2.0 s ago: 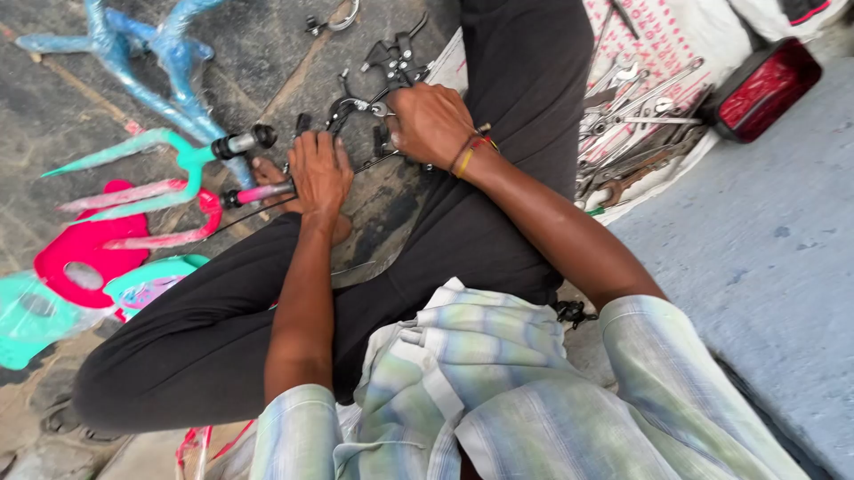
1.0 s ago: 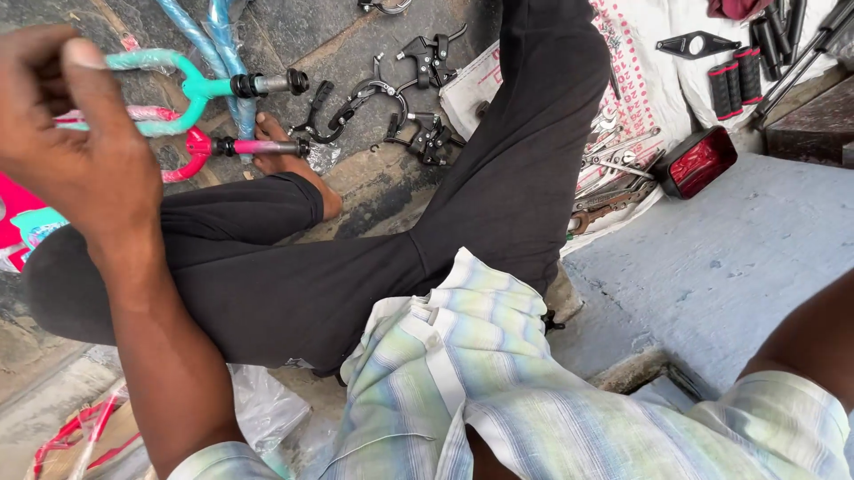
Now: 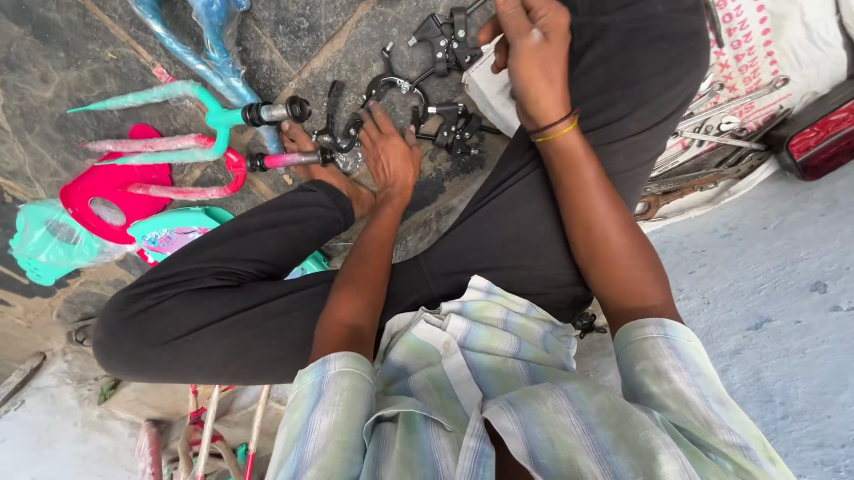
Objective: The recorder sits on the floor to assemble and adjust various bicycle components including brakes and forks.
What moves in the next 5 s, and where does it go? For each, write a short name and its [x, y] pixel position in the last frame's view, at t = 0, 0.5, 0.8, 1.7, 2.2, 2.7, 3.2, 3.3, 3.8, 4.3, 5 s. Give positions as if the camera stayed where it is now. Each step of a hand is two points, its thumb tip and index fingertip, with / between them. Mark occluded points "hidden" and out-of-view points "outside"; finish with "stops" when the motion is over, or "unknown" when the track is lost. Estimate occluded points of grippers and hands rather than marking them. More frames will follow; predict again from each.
black caliper brake with long bolt: [378, 88] [382, 101] [352, 152] [313, 329] [330, 370] [398, 334] [390, 382] [396, 380] [396, 411] [394, 409] [406, 387]
small silver open-end wrench: [475, 7] [433, 49] [369, 107] [412, 277] [384, 343] [417, 261] [401, 390] [412, 384] [434, 429] [431, 444] [424, 400]
left hand: [409, 131]/[368, 103] [352, 148]/[344, 141] [332, 193]/[335, 178] [325, 408]/[309, 314] [365, 439]/[331, 366] [414, 414]/[346, 380] [409, 426]/[350, 391] [417, 428]/[356, 396] [413, 427]/[346, 412] [415, 429]/[348, 410] [429, 421]/[358, 385]
right hand: outside/[482, 9] [415, 58]/[432, 59] [366, 127]/[369, 139] [399, 278]/[396, 269] [396, 327]/[343, 345] [413, 271]/[431, 262] [382, 374]/[373, 377] [390, 369]/[386, 366] [380, 409]/[370, 399] [388, 410]/[371, 417] [382, 394]/[400, 382]

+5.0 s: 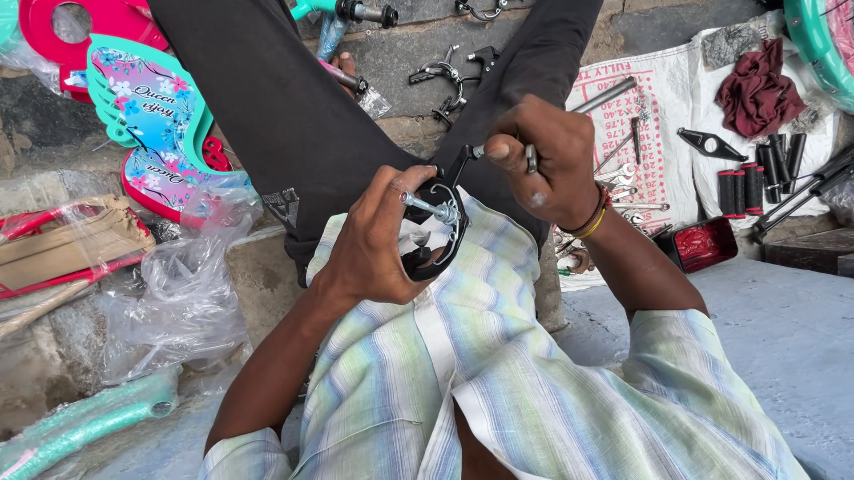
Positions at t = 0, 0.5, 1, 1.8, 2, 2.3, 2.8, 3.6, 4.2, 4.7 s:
black caliper brake with long bolt: [440, 220] [402, 165] [425, 169] [422, 179] [423, 176] [429, 179] [427, 165] [418, 164] [416, 165] [433, 183]
small silver open-end wrench: [530, 159] [535, 94] [459, 156] [462, 139] [461, 149] [461, 161] [458, 151] [486, 183] [460, 169] [460, 185]
left hand: [454, 257]/[427, 166] [421, 235]/[415, 149] [440, 217]/[441, 180] [442, 220]/[442, 185] [442, 217]/[439, 175] [443, 228]/[447, 179] [442, 216]/[444, 179] [439, 218]/[427, 138] [440, 214]/[425, 135] [456, 243]/[439, 138]
right hand: [487, 146]/[505, 145] [526, 119]/[535, 91] [502, 142]/[468, 129] [502, 116]/[472, 113] [475, 147]/[451, 137] [475, 162]/[465, 156] [493, 130]/[473, 123] [462, 182]/[480, 142] [458, 180]/[466, 165] [472, 190]/[449, 190]

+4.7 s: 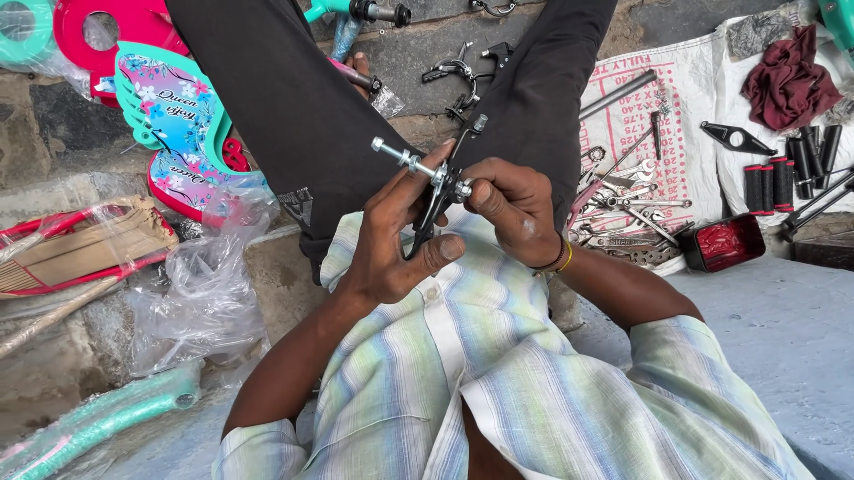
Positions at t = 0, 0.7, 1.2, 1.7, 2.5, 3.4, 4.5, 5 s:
black caliper brake with long bolt: [439, 187] [419, 187] [410, 154] [427, 175] [388, 171] [410, 200] [457, 203] [448, 209]
small silver open-end wrench: [467, 188] [453, 197] [505, 128] [498, 42] [450, 205] [412, 188] [503, 183] [468, 190]
left hand: [462, 244]/[444, 143] [430, 253]/[407, 133] [443, 244]/[418, 172] [397, 143]/[450, 143] [438, 223]/[430, 162] [445, 213]/[440, 178] [462, 166]/[466, 189] [446, 161]/[457, 195]
right hand: [478, 193]/[456, 193] [483, 177]/[448, 217] [497, 135]/[467, 133] [488, 56]/[479, 73] [464, 199]/[456, 190] [437, 198]/[433, 167] [500, 192]/[507, 178] [477, 201]/[475, 183]

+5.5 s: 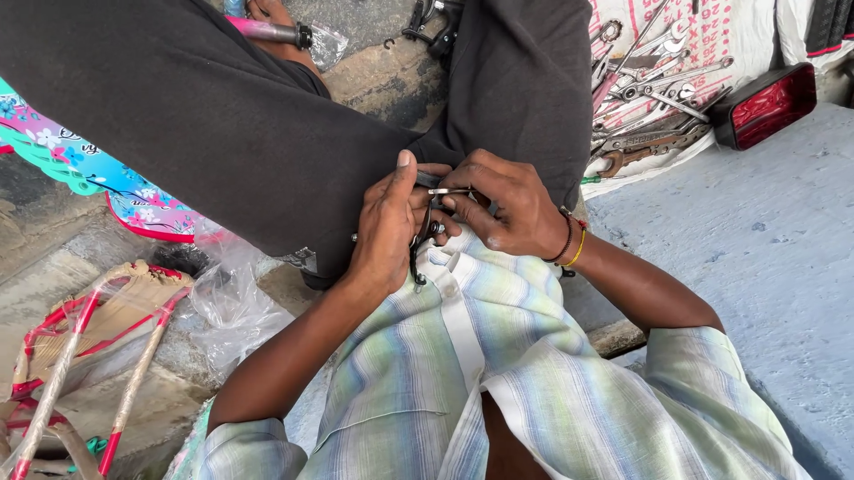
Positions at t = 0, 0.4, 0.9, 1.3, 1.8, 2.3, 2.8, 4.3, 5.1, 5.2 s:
small silver open-end wrench: [451, 191] [450, 191] [448, 199] [446, 198] [451, 192] [474, 194] hidden [465, 197] [470, 198] [462, 194]
left hand: [401, 154]/[449, 172] [407, 156]/[449, 182] [409, 158]/[448, 185] [408, 158]/[448, 183] [409, 160]/[448, 184] [408, 159]/[446, 183] [418, 160]/[452, 188] [426, 168]/[456, 190] [418, 168]/[454, 190] [422, 168]/[458, 196]
right hand: [453, 202]/[449, 189] [450, 205]/[450, 193] [446, 214]/[445, 193] [441, 204]/[456, 189] [481, 181]/[442, 173] [486, 212]/[481, 201] [457, 190]/[468, 181] [491, 191]/[474, 180] [487, 192]/[493, 181] [477, 193]/[478, 180]

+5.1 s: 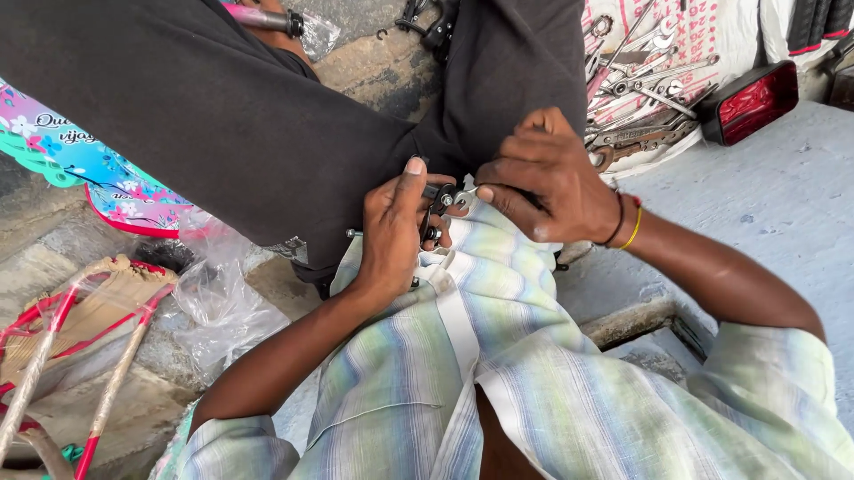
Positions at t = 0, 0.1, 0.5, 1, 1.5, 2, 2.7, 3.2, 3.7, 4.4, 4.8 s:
black caliper brake with long bolt: [432, 213] [432, 215] [429, 210] [431, 215] [433, 210] [428, 212] [427, 211] [406, 208] [416, 202] [430, 201] [400, 207]
small silver open-end wrench: [468, 193] [461, 190] [456, 196] [458, 194] [468, 184] [454, 200] [450, 200] [466, 148] [437, 211] [444, 202] [406, 187]
left hand: [414, 163]/[451, 186] [419, 164]/[456, 192] [409, 165]/[448, 184] [419, 168]/[451, 193] [419, 162]/[455, 186] [409, 166]/[444, 184] [409, 167]/[444, 186] [344, 147]/[387, 179] [401, 182]/[413, 155] [406, 165]/[437, 190] [381, 145]/[426, 151]
right hand: [486, 187]/[492, 176] [476, 188]/[476, 175] [463, 209]/[470, 208] [475, 201]/[492, 185] [474, 183]/[491, 172] [464, 200]/[469, 200] [451, 211]/[461, 205] [461, 172]/[455, 183] [433, 230]/[424, 205] [459, 211]/[459, 215] [453, 187]/[454, 154]

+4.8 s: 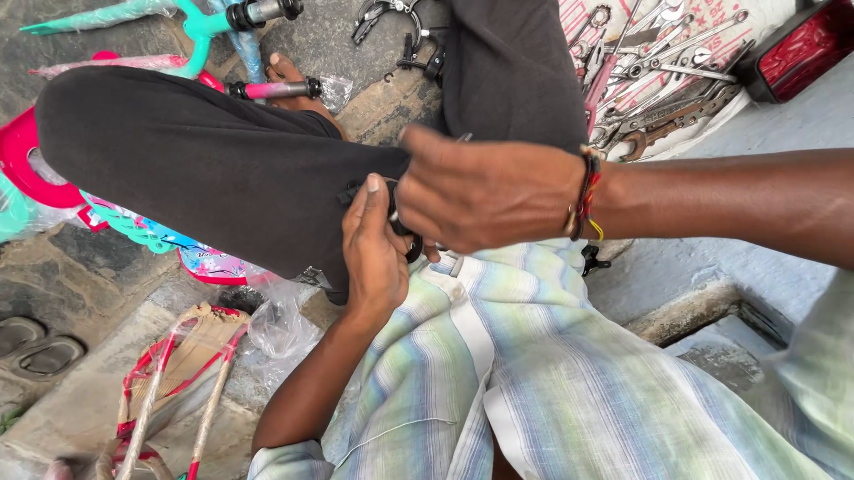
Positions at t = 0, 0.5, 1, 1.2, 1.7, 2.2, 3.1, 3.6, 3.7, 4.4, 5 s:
black caliper brake with long bolt: [400, 229] [419, 226] [423, 222] [422, 215] [425, 226] [427, 224] [427, 224] [430, 221] [426, 226] [430, 224] [443, 231]
small silver open-end wrench: [398, 213] [414, 221] [434, 196] [434, 198] [431, 203] [432, 196] [431, 201] [432, 193] [441, 213] [432, 197] hidden
left hand: [376, 175]/[422, 174] [365, 176]/[415, 189] [422, 212]/[432, 179] [419, 212]/[430, 187] [413, 209]/[424, 178] [372, 190]/[424, 174] [377, 194]/[431, 188] [376, 195]/[423, 232] [377, 199]/[428, 192] [378, 194]/[425, 211] [386, 192]/[415, 239]
right hand: [444, 209]/[440, 178] [436, 224]/[431, 206] [441, 228]/[434, 198] [463, 285]/[460, 282] [447, 207]/[438, 187] [433, 209]/[436, 200] [470, 181]/[449, 178] [456, 187]/[445, 176] [481, 216]/[457, 201] [459, 186]/[451, 178] [459, 186]/[459, 184]

